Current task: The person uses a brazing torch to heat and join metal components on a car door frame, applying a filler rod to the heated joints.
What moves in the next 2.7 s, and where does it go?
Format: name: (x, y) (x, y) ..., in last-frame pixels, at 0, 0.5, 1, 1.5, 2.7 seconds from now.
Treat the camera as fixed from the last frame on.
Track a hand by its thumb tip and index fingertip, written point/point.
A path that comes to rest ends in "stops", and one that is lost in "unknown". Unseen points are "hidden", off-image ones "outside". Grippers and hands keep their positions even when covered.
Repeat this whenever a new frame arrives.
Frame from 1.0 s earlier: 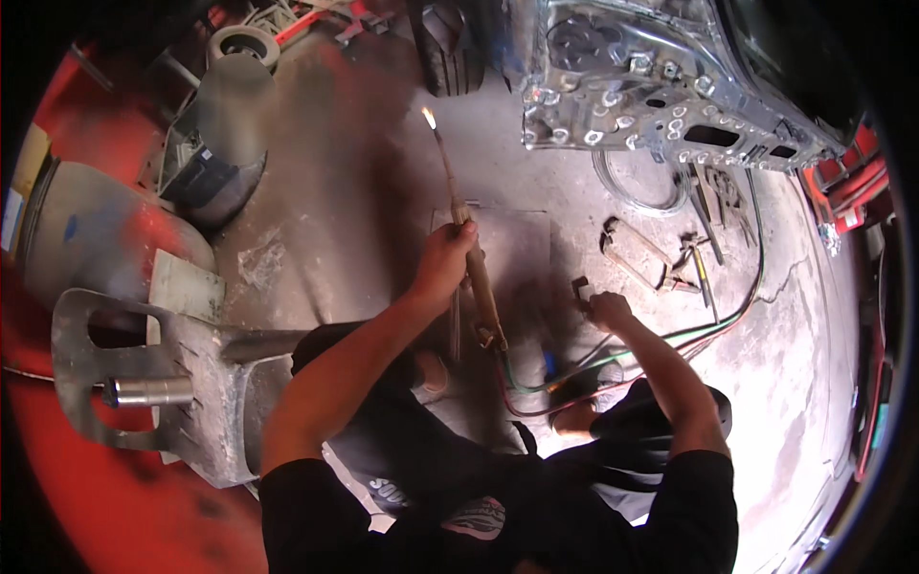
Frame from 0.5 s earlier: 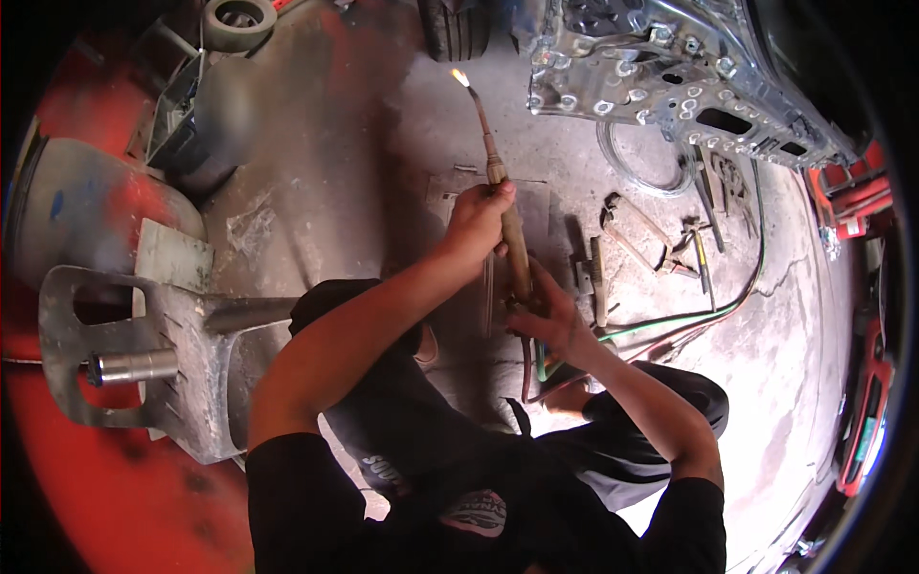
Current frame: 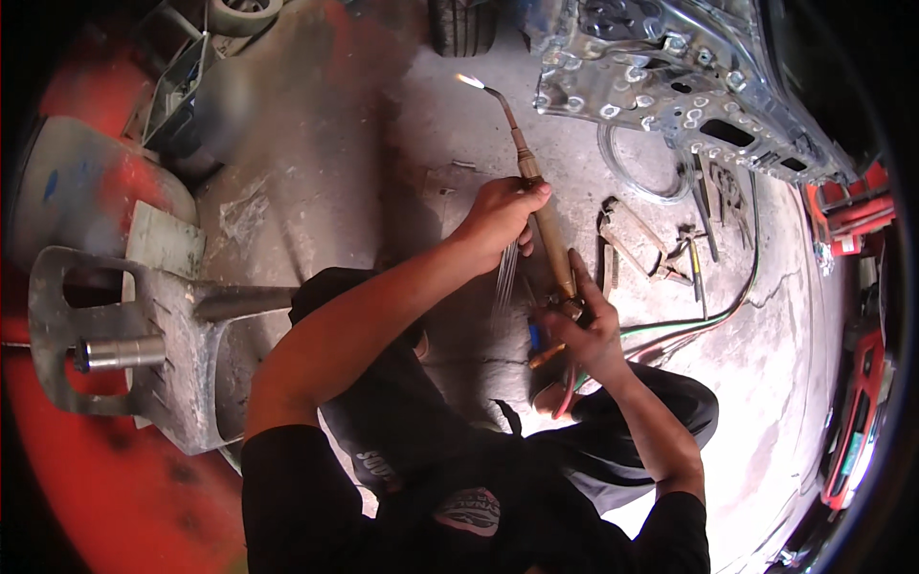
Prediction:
brass brazing torch with hoses: (540, 208) (545, 207) (604, 206) (640, 214) (668, 236)
coiled filler wire: (507, 270) (513, 299) (469, 246) (460, 238) (481, 236)
left hand: (548, 182)/(544, 201) (564, 200)/(556, 222) (497, 167)/(497, 153) (425, 161)/(438, 163) (448, 183)/(459, 180)
right hand: (552, 319)/(571, 255) (572, 315)/(576, 256) (622, 321)/(640, 252) (650, 323)/(664, 248) (685, 326)/(684, 268)

